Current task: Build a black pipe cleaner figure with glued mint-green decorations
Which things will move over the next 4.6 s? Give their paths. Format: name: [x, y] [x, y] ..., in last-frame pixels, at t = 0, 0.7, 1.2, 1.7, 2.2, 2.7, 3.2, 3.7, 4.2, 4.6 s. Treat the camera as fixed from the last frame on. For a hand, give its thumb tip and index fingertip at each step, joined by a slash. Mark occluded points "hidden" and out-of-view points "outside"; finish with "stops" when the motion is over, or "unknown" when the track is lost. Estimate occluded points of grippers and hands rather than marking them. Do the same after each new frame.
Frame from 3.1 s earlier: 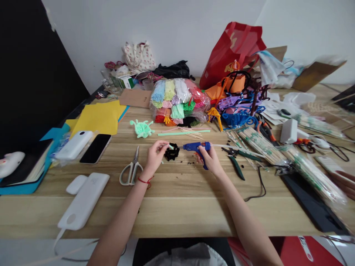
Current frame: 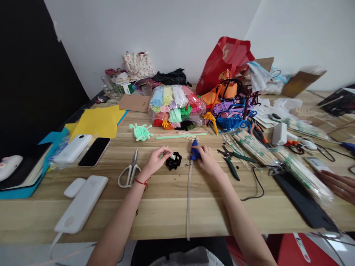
short mint-green pipe cleaner piece: [172, 155] [188, 149] [190, 148] [187, 152] [186, 152] [185, 152] [185, 152] [184, 153] stops
left hand: [172, 154]/[172, 154] [186, 163]/[177, 145] [182, 165]/[180, 153] [183, 165]/[180, 152] stops
right hand: [202, 160]/[193, 149] [189, 156]/[191, 154] [190, 153]/[192, 151] [189, 155]/[190, 153] [189, 155]/[190, 154] [189, 155]/[188, 155] [189, 155]/[188, 155] [189, 156]/[187, 155] [189, 159]/[182, 156] [188, 159]/[183, 156]

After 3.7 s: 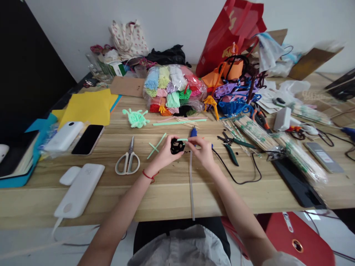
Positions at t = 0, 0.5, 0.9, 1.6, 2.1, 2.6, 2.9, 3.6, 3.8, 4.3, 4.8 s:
short mint-green pipe cleaner piece: [182, 140] [179, 143] [180, 141] [174, 144] [174, 145] [175, 144] [175, 144] [181, 139] [182, 138] [174, 137] [177, 136]
left hand: [183, 152]/[179, 140] [183, 152]/[180, 140] [184, 153]/[180, 140] [181, 153]/[175, 138] [179, 148]/[177, 147] [178, 146]/[178, 145] [178, 146]/[177, 145] [179, 157]/[175, 130] [182, 153]/[180, 138] [181, 150]/[173, 137] [178, 147]/[176, 143]
right hand: [187, 143]/[186, 142] [187, 146]/[180, 143] [186, 145]/[182, 142] [185, 148]/[183, 145] [187, 148]/[184, 146] [186, 148]/[183, 147] [185, 149]/[183, 147] [188, 142]/[188, 142] [189, 141]/[188, 141] [201, 148]/[193, 135] [200, 147]/[195, 136]

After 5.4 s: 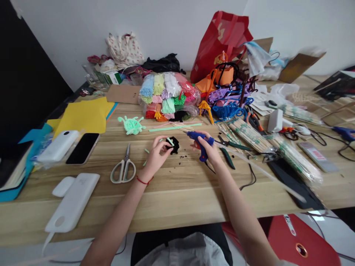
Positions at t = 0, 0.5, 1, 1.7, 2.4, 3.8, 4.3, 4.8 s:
blue hot glue gun: [202, 140] [196, 146] stops
right hand: [199, 138]/[196, 133] [194, 144]/[188, 142] stops

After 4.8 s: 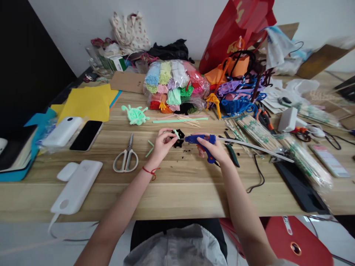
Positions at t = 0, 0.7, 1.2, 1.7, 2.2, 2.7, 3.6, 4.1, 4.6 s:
blue hot glue gun: [202, 140] [203, 140] [203, 140] [203, 140] [209, 137] [209, 135] [199, 139] [197, 137] [197, 137]
right hand: [198, 139]/[191, 136] [198, 139]/[191, 136] [198, 139]/[192, 136] [198, 139]/[192, 136] [204, 135]/[201, 131] [203, 134]/[202, 129] [206, 145]/[196, 131] [199, 146]/[197, 129] [198, 145]/[196, 130]

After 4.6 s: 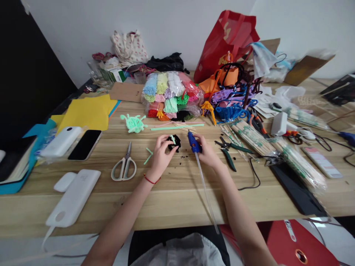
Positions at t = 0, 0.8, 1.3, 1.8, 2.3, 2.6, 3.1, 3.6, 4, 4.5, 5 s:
blue hot glue gun: [194, 143] [202, 142] [191, 149] [188, 151] stops
right hand: [195, 151]/[193, 136] [203, 146]/[200, 146] [189, 152]/[186, 144] [185, 153]/[183, 149] [186, 151]/[183, 152] [185, 151]/[183, 153] stops

